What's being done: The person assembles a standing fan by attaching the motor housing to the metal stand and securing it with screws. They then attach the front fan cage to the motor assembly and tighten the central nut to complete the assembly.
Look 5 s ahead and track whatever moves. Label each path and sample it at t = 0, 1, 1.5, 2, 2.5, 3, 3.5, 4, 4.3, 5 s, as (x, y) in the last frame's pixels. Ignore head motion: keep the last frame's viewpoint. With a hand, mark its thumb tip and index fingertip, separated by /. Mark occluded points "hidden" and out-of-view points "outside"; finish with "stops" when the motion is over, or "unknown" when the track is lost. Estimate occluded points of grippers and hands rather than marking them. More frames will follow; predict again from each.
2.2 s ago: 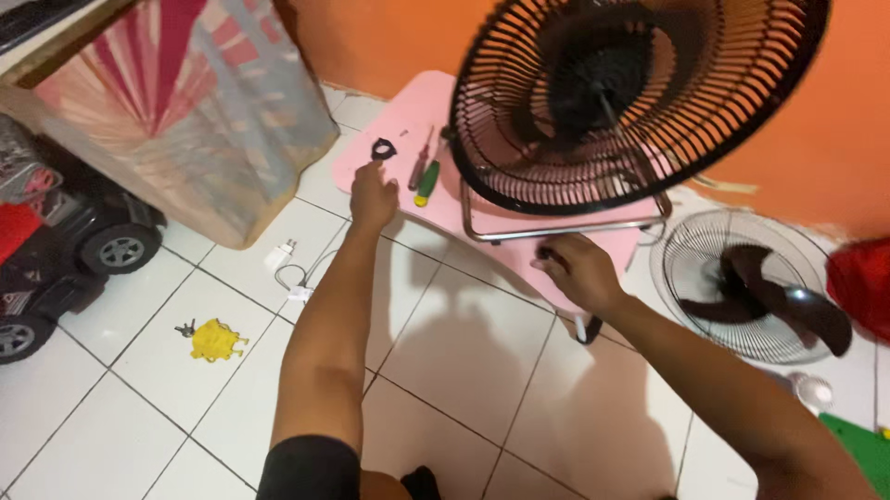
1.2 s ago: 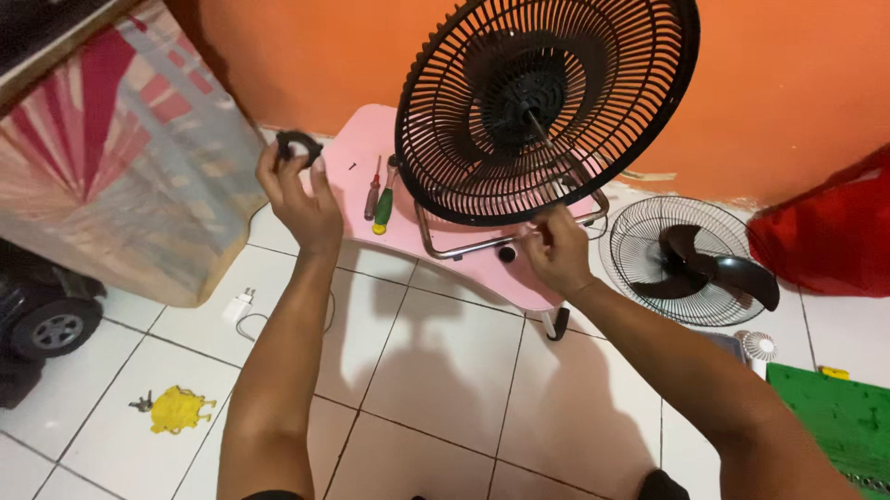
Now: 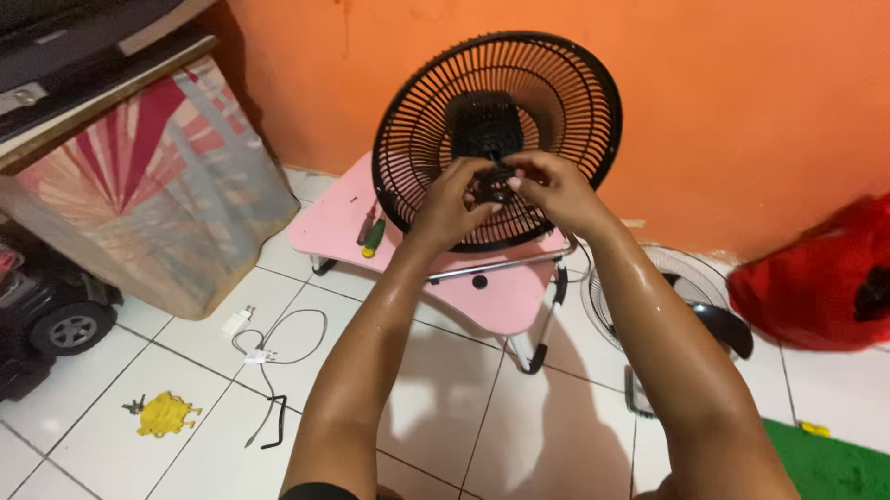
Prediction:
black plastic locking nut: (492, 183) (480, 151) stops
left hand: (500, 204)/(491, 159) (466, 158)/(460, 142) (468, 159)/(466, 143) (467, 161)/(462, 143) (459, 163)/(461, 151) (465, 157)/(463, 139) stops
right hand: (515, 179)/(509, 163) (492, 144)/(494, 131) (493, 143)/(491, 127) (513, 148)/(503, 115) (517, 156)/(515, 122) (494, 157)/(496, 150) (498, 146)/(495, 138) (491, 147)/(492, 140) (492, 150)/(493, 139) (489, 154)/(493, 139)

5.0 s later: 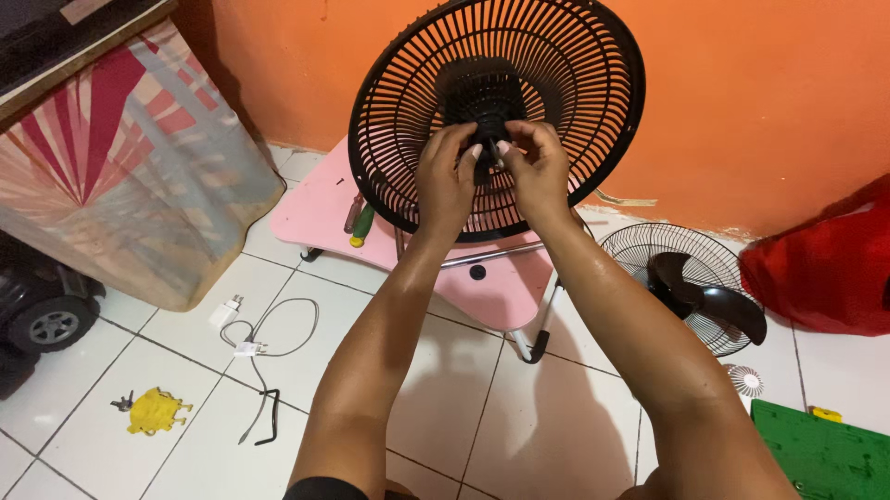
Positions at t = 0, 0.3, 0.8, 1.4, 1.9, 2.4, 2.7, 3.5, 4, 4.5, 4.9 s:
left hand: (477, 149)/(473, 125) (477, 146)/(478, 119) (476, 146)/(471, 126) (473, 148)/(473, 127) (478, 146)/(475, 126) (476, 154)/(488, 120) (478, 146)/(482, 123) (477, 152)/(475, 138) (484, 154)/(478, 147) (475, 147)/(473, 139) (482, 151)/(479, 147)
right hand: (501, 146)/(506, 128) (505, 138)/(506, 130) (507, 132)/(514, 116) (523, 144)/(520, 103) (510, 143)/(513, 131) (498, 154)/(498, 156) (504, 157)/(509, 140) (511, 137)/(514, 133) (523, 138)/(518, 113) (519, 148)/(506, 113) (516, 147)/(507, 119)

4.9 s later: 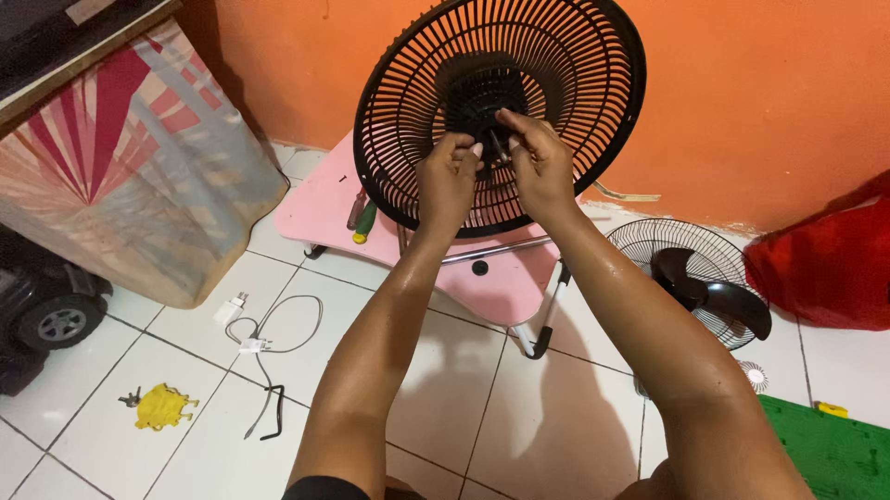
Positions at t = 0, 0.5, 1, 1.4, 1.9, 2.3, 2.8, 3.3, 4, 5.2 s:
left hand: (479, 146)/(477, 142) (477, 144)/(477, 127) (479, 147)/(475, 128) (477, 147)/(473, 131) (468, 143)/(471, 118) (468, 138)/(462, 113) (472, 144)/(473, 125) stops
right hand: (513, 141)/(504, 113) (509, 142)/(511, 129) (509, 134)/(511, 125) (508, 134)/(508, 124) (502, 137)/(504, 134) (508, 146)/(507, 116) (488, 153)/(503, 115) (482, 147)/(506, 112) (490, 146)/(508, 106) (475, 141)/(507, 125)

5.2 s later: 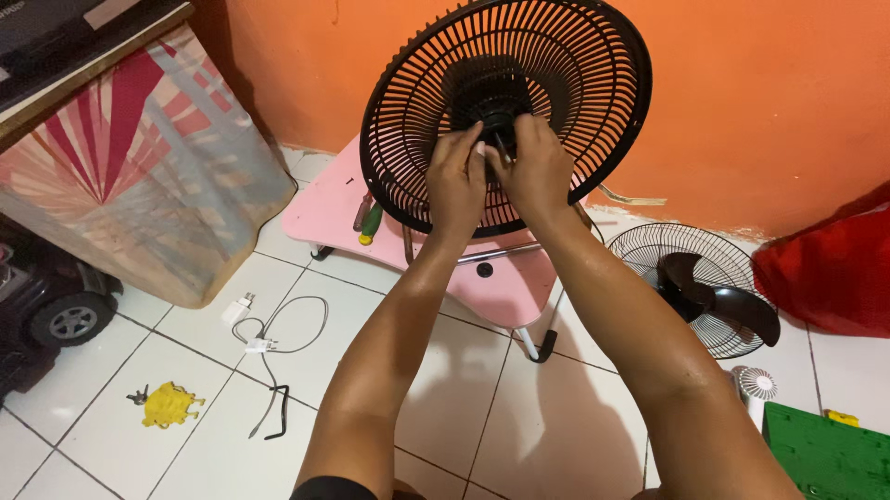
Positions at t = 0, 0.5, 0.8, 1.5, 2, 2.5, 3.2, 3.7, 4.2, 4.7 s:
left hand: (478, 146)/(478, 125) (484, 152)/(478, 136) (485, 149)/(478, 136) (469, 154)/(471, 131) (391, 133)/(344, 105) (396, 140)/(365, 101) (397, 140)/(377, 114) stops
right hand: (483, 146)/(515, 131) (493, 157)/(519, 145) (506, 156)/(509, 114) (486, 150)/(515, 121) (486, 163)/(508, 120) (497, 155)/(512, 114) (493, 174)/(527, 127) (492, 168)/(523, 117) (490, 157)/(502, 111) (484, 131)/(522, 131)

